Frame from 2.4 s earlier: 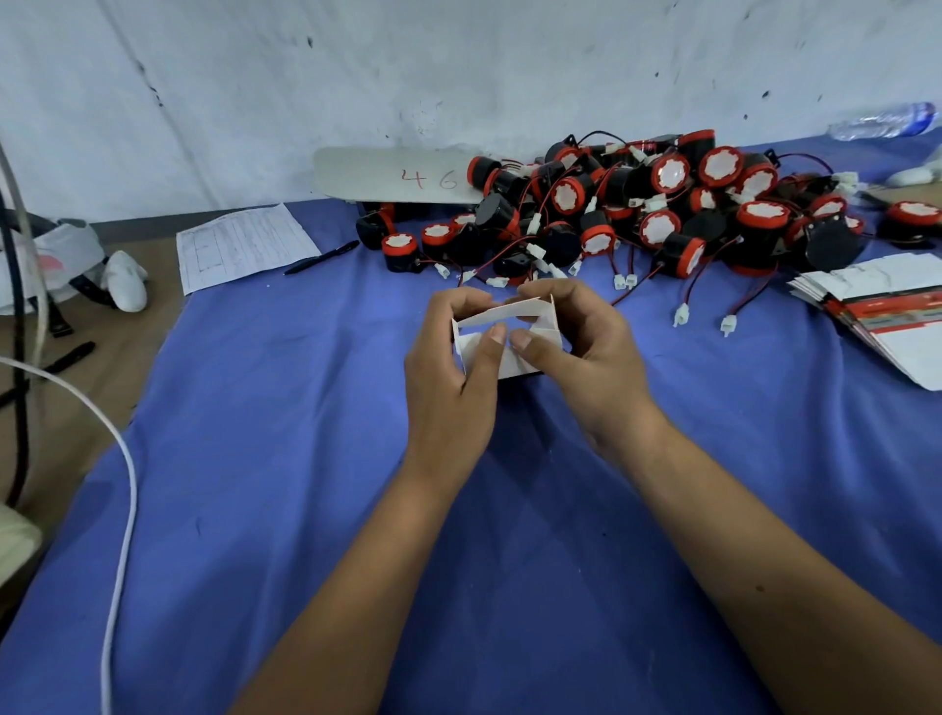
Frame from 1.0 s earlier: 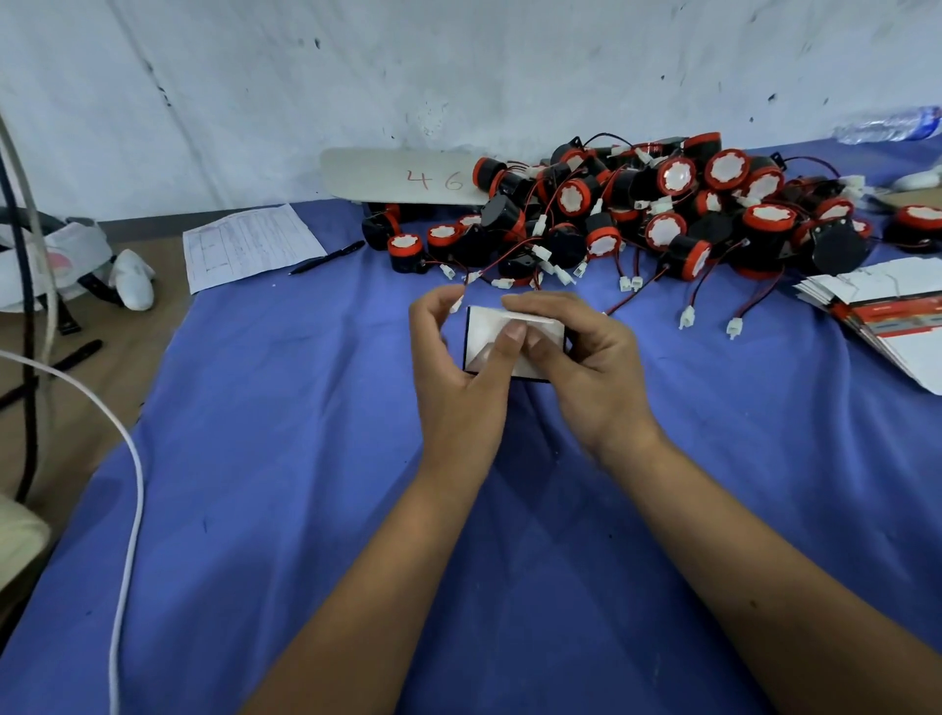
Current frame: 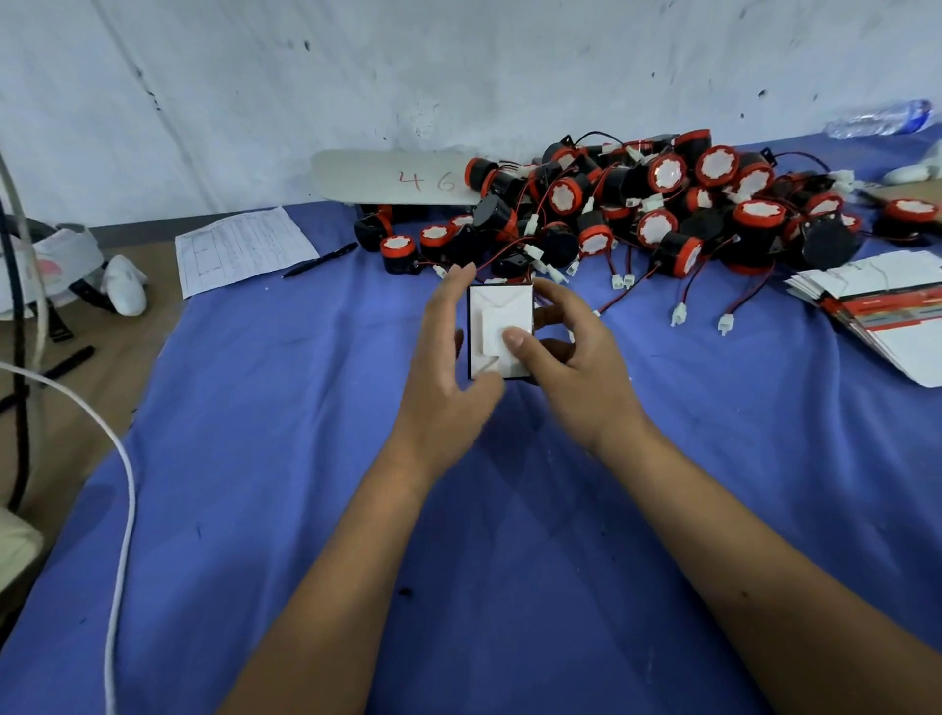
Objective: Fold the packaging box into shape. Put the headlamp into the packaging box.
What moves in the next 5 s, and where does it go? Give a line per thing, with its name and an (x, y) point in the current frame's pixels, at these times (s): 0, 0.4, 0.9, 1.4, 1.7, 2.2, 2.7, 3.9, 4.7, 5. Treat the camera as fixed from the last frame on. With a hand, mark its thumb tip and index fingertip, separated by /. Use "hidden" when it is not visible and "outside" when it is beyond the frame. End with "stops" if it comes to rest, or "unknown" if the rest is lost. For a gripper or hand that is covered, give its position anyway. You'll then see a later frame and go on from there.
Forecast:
small red and white packaging box: (500, 332) (502, 339) (514, 348) (507, 335) (518, 337) (515, 335) (526, 342) (543, 341) (502, 352) (504, 353)
red and black wired headlamp: (679, 254) (679, 254) (679, 254) (679, 254) (679, 254) (679, 254) (679, 254) hidden (696, 291) (648, 310)
left hand: (487, 369)/(468, 277) (523, 375)/(486, 282) (533, 378)/(503, 299) (546, 378)/(487, 290) (554, 387)/(495, 286) (561, 388)/(492, 289) (566, 392)/(510, 289) (500, 351)/(513, 331) (463, 371)/(473, 344) (465, 371)/(474, 350)
right hand: (508, 330)/(526, 284) (511, 335)/(519, 303) (522, 338)/(515, 318) (529, 320)/(527, 298) (524, 347)/(533, 315) (547, 322)/(532, 315) (541, 340)/(537, 310) (678, 284)/(652, 255) (597, 332)/(629, 322) (643, 316)/(644, 305)

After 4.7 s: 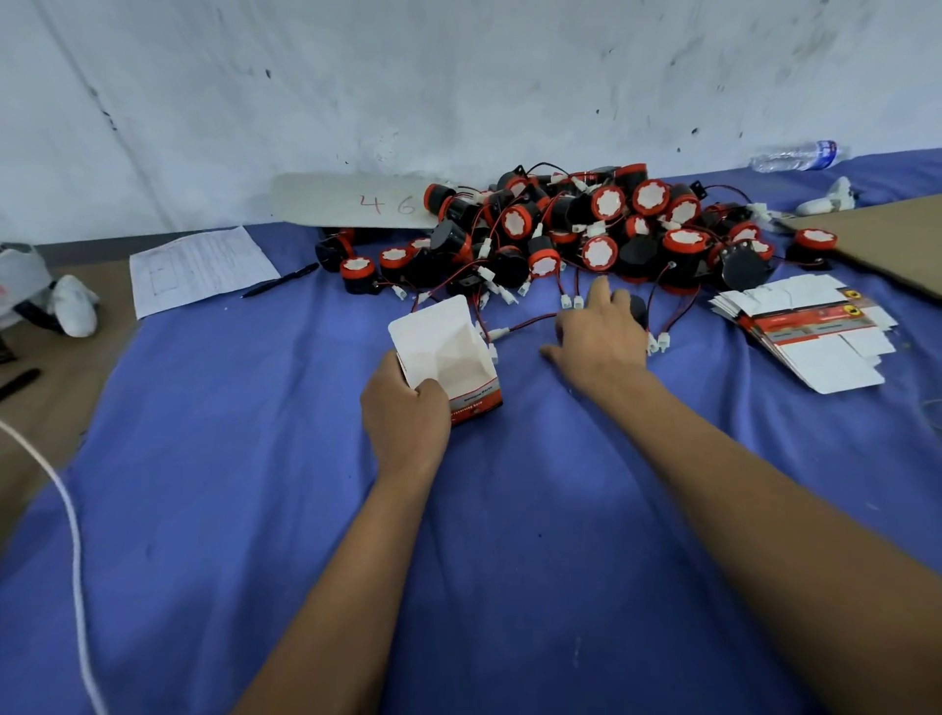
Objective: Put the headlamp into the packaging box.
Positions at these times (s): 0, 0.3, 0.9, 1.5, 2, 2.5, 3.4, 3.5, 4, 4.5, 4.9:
small red and white packaging box: (453, 369) (455, 370) (450, 363) (450, 380) (458, 379) (448, 380) (446, 371) (448, 371) (460, 365) (478, 367) (461, 366)
red and black wired headlamp: (629, 311) (585, 328) (459, 379) (432, 368) (453, 357) (445, 366) hidden hidden hidden (472, 369) (452, 366)
left hand: (416, 387)/(426, 362) (419, 387)/(427, 367) (442, 376)/(423, 373) (422, 376)/(427, 356) (430, 384)/(442, 374) (432, 387)/(446, 367) (433, 353)/(445, 366) (432, 360)/(445, 361) (448, 365)/(449, 360) (470, 362)/(453, 354) (466, 369)/(456, 365)
right hand: (543, 348)/(572, 340) (585, 334)/(586, 323) (525, 253)/(532, 287) (435, 339)/(452, 361) (437, 359)/(480, 345) (449, 369)/(468, 353) (465, 358)/(459, 357) (468, 356)/(464, 345) (474, 364)/(480, 358) (521, 304)/(523, 316) (478, 330)/(472, 330)

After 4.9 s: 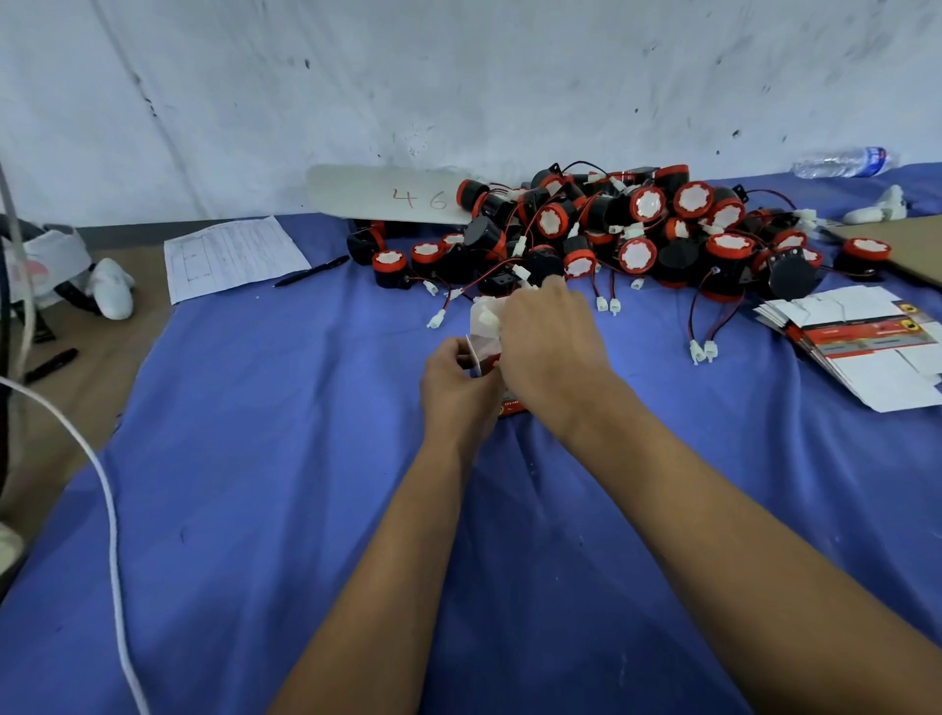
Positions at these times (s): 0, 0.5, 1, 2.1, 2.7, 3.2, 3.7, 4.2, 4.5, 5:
small red and white packaging box: (497, 366) (493, 363) (505, 369) (496, 362) (509, 339) (516, 379) (516, 376) (510, 372) (523, 380) (517, 365)
red and black wired headlamp: (492, 366) (499, 367) (507, 368) hidden hidden hidden (519, 372) hidden hidden hidden
left hand: (503, 369)/(492, 365) (491, 371)/(491, 361) (507, 359)/(489, 347) (498, 364)/(495, 353) (490, 359)/(497, 360) (505, 365)/(504, 358) (518, 360)/(497, 351) (502, 380)/(506, 365) (511, 369)/(506, 361) (527, 404)/(516, 354)
right hand: (520, 330)/(515, 330) (501, 337)/(497, 350) (548, 316)/(532, 313) (521, 339)/(517, 344) (463, 334)/(498, 360) (484, 360)/(494, 369) (519, 315)/(528, 330) (500, 346)/(498, 361) (498, 363)/(494, 364) (510, 370)/(507, 388)

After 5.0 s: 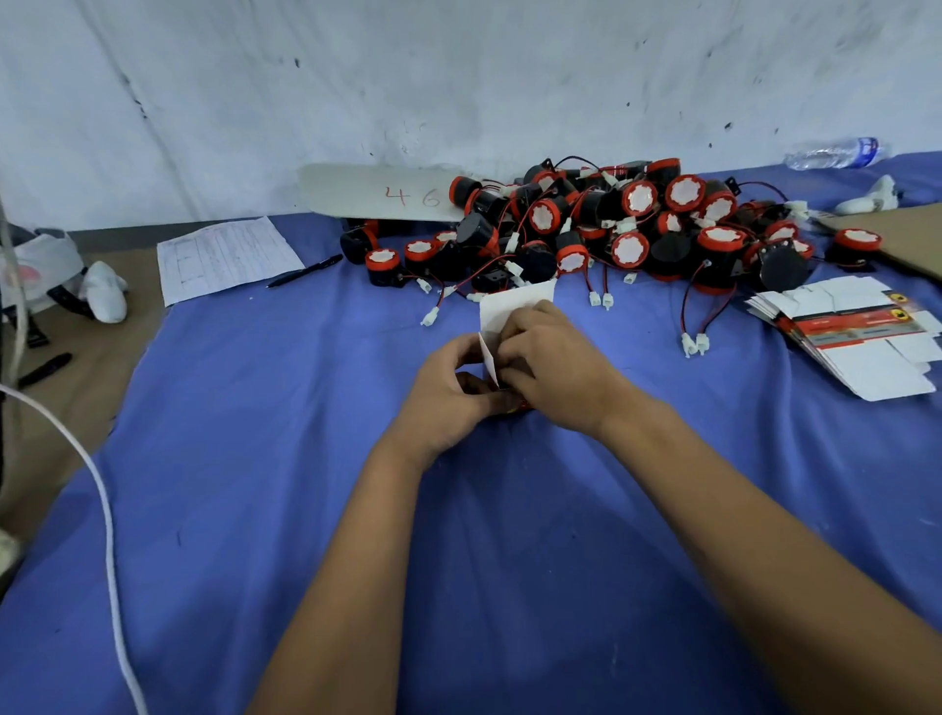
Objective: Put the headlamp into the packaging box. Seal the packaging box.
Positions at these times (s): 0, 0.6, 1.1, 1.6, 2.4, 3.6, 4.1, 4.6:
small red and white packaging box: (509, 361) (529, 373) (522, 379) (521, 394) (521, 390) (510, 382) (512, 378) (879, 343)
left hand: (519, 399)/(508, 349) (512, 341)/(504, 347) (504, 361)/(513, 343) (512, 392)/(508, 373) (518, 423)/(501, 348) (499, 398)/(495, 386) (506, 396)/(499, 392) (847, 349)/(854, 331)
right hand: (502, 366)/(499, 383) (581, 305)/(569, 324) (543, 364)/(521, 338) (521, 384)/(516, 362) (520, 378)/(503, 353) (529, 388)/(536, 386) (530, 390)/(523, 369) (895, 348)/(906, 335)

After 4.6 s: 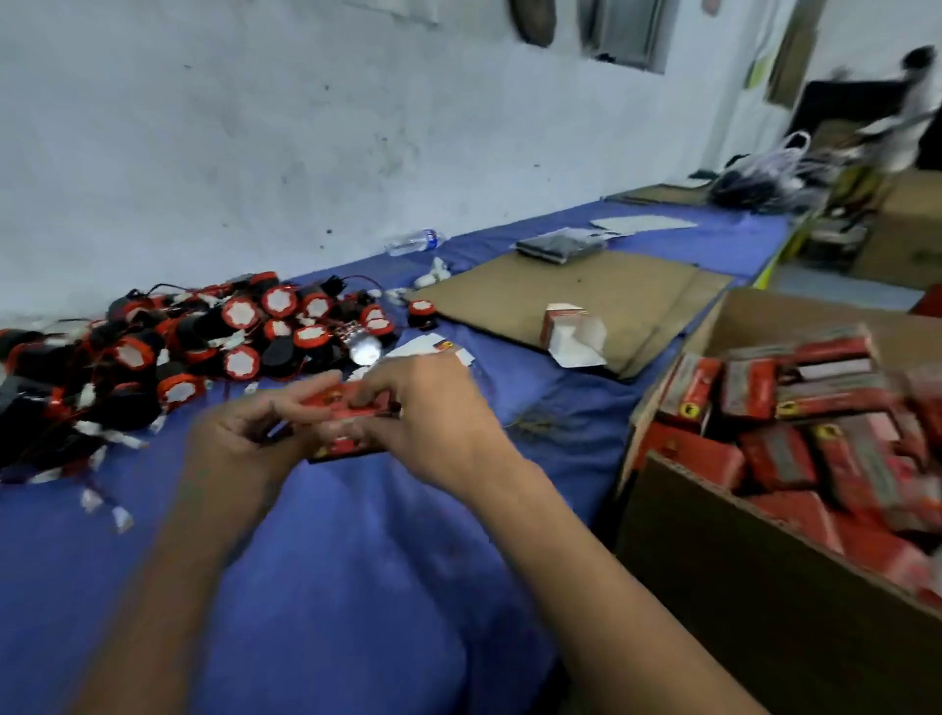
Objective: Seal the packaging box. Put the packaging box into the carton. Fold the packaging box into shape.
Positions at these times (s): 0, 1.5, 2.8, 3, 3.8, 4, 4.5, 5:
small red and white packaging box: (434, 351) (415, 377) (395, 377) (277, 410) (98, 498) (77, 536) (101, 534) (123, 531)
left hand: (334, 431)/(332, 417) (386, 404)/(388, 406) (396, 364)/(393, 364) (274, 424)/(244, 409) (53, 550)/outside outside outside/(30, 509) (49, 569)/(77, 498)
right hand: (353, 422)/(358, 410) (385, 405)/(436, 338) (372, 416)/(409, 334) (265, 468)/(267, 375) (35, 547)/(35, 495) (33, 569)/(22, 501) (67, 550)/(83, 446) (68, 549)/(109, 457)

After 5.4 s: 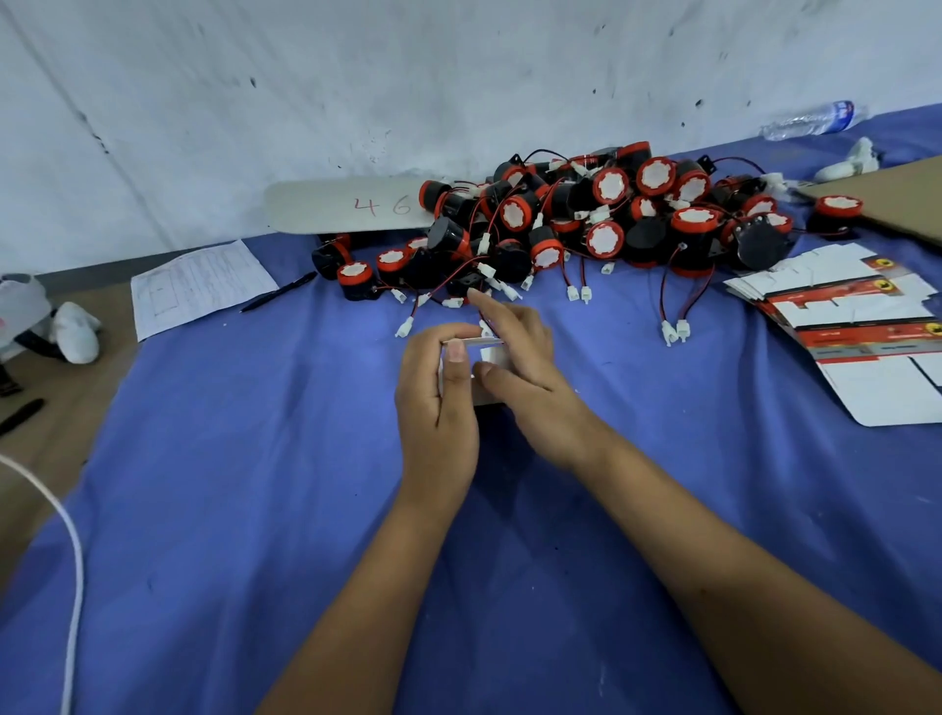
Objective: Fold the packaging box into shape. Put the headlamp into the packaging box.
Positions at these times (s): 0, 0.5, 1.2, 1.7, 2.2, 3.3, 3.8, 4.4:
small red and white packaging box: (480, 369) (494, 364) (467, 376) (483, 346) (491, 354) (516, 324) (467, 346) (461, 349)
left hand: (450, 342)/(479, 334) (458, 351)/(470, 321) (438, 362)/(435, 327) (498, 379)/(454, 311) (495, 391)/(476, 302) (475, 412)/(465, 331) (437, 370)/(441, 344) (423, 358)/(425, 366)
right hand: (484, 363)/(470, 295) (515, 349)/(479, 311) (483, 340)/(444, 330) (497, 340)/(494, 303) (483, 358)/(485, 310) (505, 375)/(501, 335) (504, 399)/(461, 391) (485, 323)/(479, 293)

